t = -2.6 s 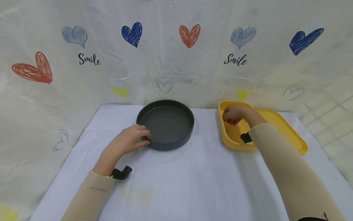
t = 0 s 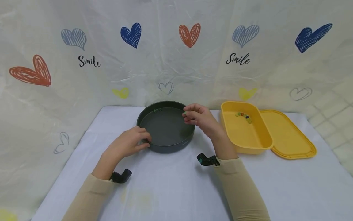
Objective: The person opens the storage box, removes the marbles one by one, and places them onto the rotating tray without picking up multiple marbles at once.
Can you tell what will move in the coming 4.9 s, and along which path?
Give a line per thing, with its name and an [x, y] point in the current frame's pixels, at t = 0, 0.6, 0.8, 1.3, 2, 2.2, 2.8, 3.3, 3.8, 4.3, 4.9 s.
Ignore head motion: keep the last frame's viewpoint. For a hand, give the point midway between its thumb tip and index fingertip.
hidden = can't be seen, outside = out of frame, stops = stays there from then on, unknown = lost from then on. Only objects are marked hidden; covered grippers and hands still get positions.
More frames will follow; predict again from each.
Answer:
green glass marble: [184, 115] [174, 123] [174, 123] [170, 129] [165, 136] [164, 137] [160, 143] hidden hidden hidden hidden
right hand: [190, 112] [180, 121] [178, 122] [175, 128] [174, 136] [174, 136] [173, 137] [173, 133] [196, 114] [223, 104] [236, 110]

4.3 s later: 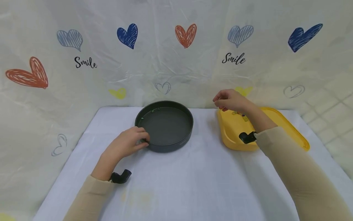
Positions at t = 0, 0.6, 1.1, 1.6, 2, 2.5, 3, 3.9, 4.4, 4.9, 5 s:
red glass marble: hidden hidden hidden hidden hidden hidden [223, 111] [194, 117] [183, 120] [173, 123] [171, 123]
right hand: [219, 103] [232, 109] [236, 112] [238, 115] [240, 120] [238, 115] [227, 111] [198, 116] [187, 119] [177, 122] [175, 122]

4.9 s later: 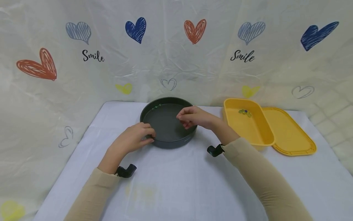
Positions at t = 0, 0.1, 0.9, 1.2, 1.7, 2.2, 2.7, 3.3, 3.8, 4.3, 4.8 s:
red glass marble: [179, 120] [177, 120] [173, 126] [172, 129] [152, 109] stops
right hand: [183, 119] [181, 119] [177, 125] [177, 128] [177, 129] [181, 120] [202, 109] [220, 104] [234, 103] [241, 107] [240, 109]

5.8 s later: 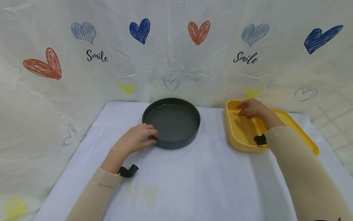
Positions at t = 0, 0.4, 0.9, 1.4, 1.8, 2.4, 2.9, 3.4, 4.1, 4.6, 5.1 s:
green glass marble: hidden hidden [228, 106] [216, 108] [206, 113] [193, 117] [183, 119] [175, 123] [171, 128] hidden hidden
right hand: [243, 111] [241, 108] [233, 106] [220, 105] [209, 109] [196, 113] [186, 117] [178, 121] [176, 127] [175, 131] [175, 131]

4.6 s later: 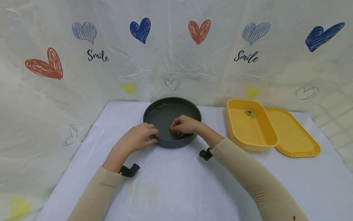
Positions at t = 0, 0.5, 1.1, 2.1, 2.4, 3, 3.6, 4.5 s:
right hand: [176, 131] [176, 130] [190, 115] [225, 103] [233, 102] [249, 104] [248, 113] [249, 117]

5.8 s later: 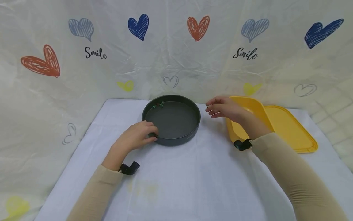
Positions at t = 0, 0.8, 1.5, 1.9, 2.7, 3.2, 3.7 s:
green glass marble: [208, 107] [191, 110] [176, 114] [170, 118] [167, 125] [165, 130] hidden
right hand: [212, 106] [195, 109] [181, 113] [175, 117] [172, 123] [172, 123] [182, 117]

